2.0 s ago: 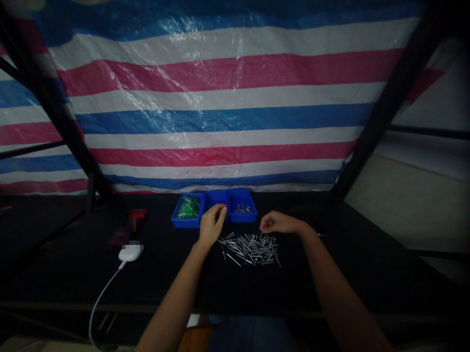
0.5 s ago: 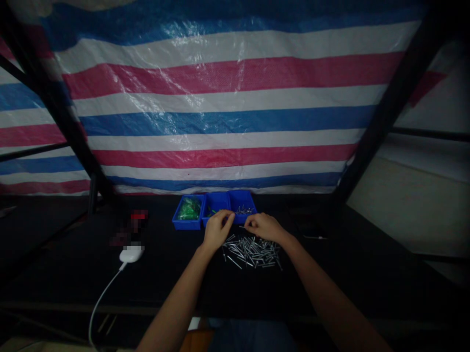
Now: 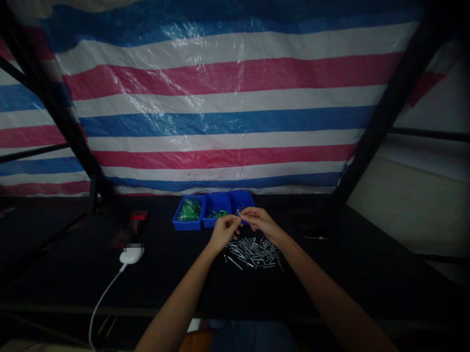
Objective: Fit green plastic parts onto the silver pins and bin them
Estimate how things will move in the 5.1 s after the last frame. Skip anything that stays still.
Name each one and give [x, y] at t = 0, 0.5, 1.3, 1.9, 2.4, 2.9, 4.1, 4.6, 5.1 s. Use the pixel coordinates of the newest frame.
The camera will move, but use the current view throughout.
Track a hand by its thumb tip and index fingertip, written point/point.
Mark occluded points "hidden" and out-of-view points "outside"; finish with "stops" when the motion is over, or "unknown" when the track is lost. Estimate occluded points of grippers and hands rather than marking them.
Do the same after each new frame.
silver pin: [240, 215] [241, 217] [237, 214] [237, 216] [240, 216] [242, 219] [250, 211] [246, 207] [242, 210]
left hand: [241, 219]/[242, 222] [241, 218]/[243, 222] [234, 214]/[234, 213] [234, 214]/[235, 214] [240, 220]/[240, 223] [245, 225]/[245, 228] [249, 233]/[248, 228] stops
right hand: [243, 216]/[241, 216] [243, 218]/[240, 217] [242, 215]/[240, 221] [241, 217]/[239, 222] [242, 215]/[239, 215] [243, 214]/[237, 214] [252, 206]/[250, 209] [247, 204]/[246, 204] [243, 209]/[243, 211]

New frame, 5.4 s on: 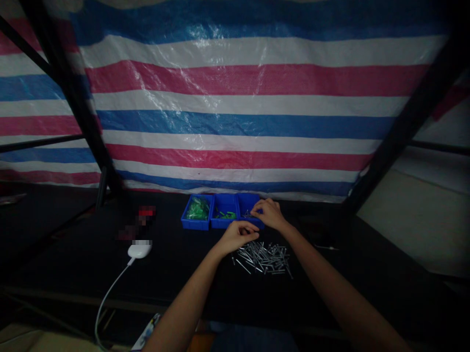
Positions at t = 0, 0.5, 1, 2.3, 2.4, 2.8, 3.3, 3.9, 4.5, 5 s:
left hand: [260, 236]/[259, 233] [261, 236]/[259, 233] [254, 240]/[253, 235] [246, 241]/[251, 240] [246, 241]/[251, 240] [245, 238]/[251, 236] [247, 242]/[252, 236] [248, 234]/[252, 229] [240, 214]/[238, 210] [244, 217]/[243, 213]
right hand: [252, 213]/[252, 214] [255, 208]/[255, 207] [269, 206]/[266, 206] [268, 207]/[265, 209] [268, 208]/[265, 209] [268, 208]/[265, 208] [268, 208]/[265, 210] [268, 208]/[265, 209] [244, 227]/[242, 227] [244, 224]/[243, 227]

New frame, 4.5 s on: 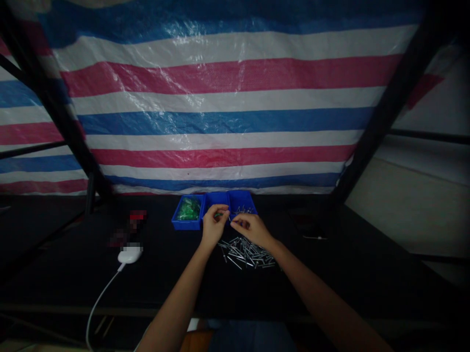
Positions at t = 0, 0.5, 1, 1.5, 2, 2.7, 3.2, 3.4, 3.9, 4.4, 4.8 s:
silver pin: [229, 218] [233, 218] [236, 217] [238, 216] [238, 215] [238, 214] [237, 213] [237, 215] stops
left hand: [229, 213]/[228, 209] [233, 215]/[232, 211] [236, 217]/[234, 211] [236, 217]/[237, 216] [237, 218]/[238, 224] [239, 219]/[240, 222] [237, 216]/[237, 216] [237, 215]/[237, 215] [238, 216]/[238, 216] [238, 216]/[237, 216] [237, 217]/[239, 221]
right hand: [233, 225]/[232, 225] [233, 222]/[233, 225] [235, 221]/[234, 223] [238, 221]/[236, 221] [240, 217]/[236, 212] [242, 214]/[236, 208] [242, 213]/[239, 213] [240, 216]/[238, 214] [239, 217]/[238, 217] stops

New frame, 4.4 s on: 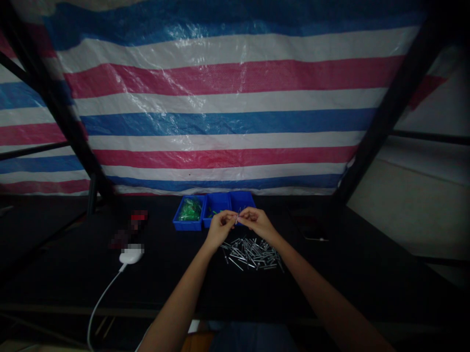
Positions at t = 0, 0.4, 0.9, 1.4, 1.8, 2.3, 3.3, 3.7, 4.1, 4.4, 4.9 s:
silver pin: [238, 217] [237, 219] [236, 216] [244, 211] [250, 212] hidden hidden hidden hidden hidden hidden
left hand: [239, 217]/[239, 216] [239, 218]/[240, 221] [239, 217]/[238, 227] [238, 216]/[240, 222] [243, 221]/[241, 224] [244, 223]/[242, 224] [245, 225]/[243, 226] [245, 226]/[243, 226] [246, 226]/[244, 227] [246, 226]/[244, 227] [248, 236]/[246, 234]
right hand: [239, 219]/[240, 218] [239, 219]/[238, 217] [239, 219]/[238, 216] [248, 211]/[245, 210] [252, 210]/[251, 209] [250, 211]/[250, 209] [249, 212]/[247, 210] [257, 205]/[254, 203] [251, 211]/[249, 213] [247, 212]/[244, 210] [244, 223]/[242, 203]

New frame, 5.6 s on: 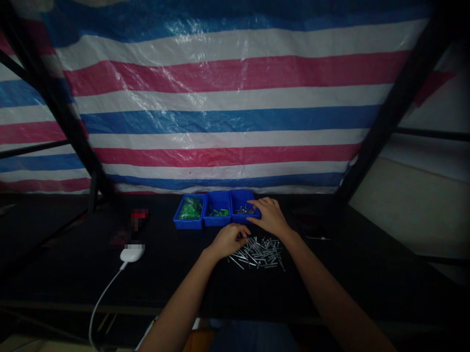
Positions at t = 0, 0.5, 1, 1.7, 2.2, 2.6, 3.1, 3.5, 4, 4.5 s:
left hand: [247, 241]/[251, 236] [245, 239]/[250, 237] [245, 239]/[249, 236] [241, 218]/[239, 216] [245, 221]/[243, 217] [248, 224]/[246, 220] [249, 227]/[247, 221] [248, 223]/[247, 223] [242, 216]/[241, 215] [239, 215]/[241, 211]
right hand: [249, 218]/[248, 202] [247, 219]/[246, 206] [246, 219]/[244, 203] [242, 219]/[239, 217] [247, 210]/[246, 213] [250, 208]/[247, 209] [250, 207]/[247, 208] [250, 207]/[246, 208] [249, 220]/[245, 216] [243, 230]/[242, 227]

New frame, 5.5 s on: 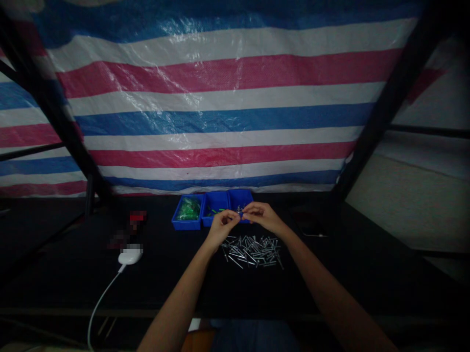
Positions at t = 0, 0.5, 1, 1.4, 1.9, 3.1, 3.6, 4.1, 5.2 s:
silver pin: [241, 213] [243, 214] [250, 207] [248, 209] hidden hidden hidden hidden hidden
silver pin: hidden hidden hidden hidden hidden hidden hidden [242, 220] [237, 210]
left hand: [241, 218]/[240, 219] [243, 222]/[242, 223] [248, 231]/[246, 228] [254, 248]/[252, 240] [252, 245]/[252, 242] [251, 244]/[252, 245] [254, 242]/[255, 244] [241, 217]/[241, 219] [234, 212]/[234, 211]
right hand: [245, 217]/[243, 214] [245, 216]/[243, 215] [252, 204]/[252, 204] [251, 208]/[251, 209] [251, 210]/[251, 211] [257, 201]/[256, 202] [257, 201]/[257, 202] [254, 203]/[252, 203] [242, 214]/[241, 215]

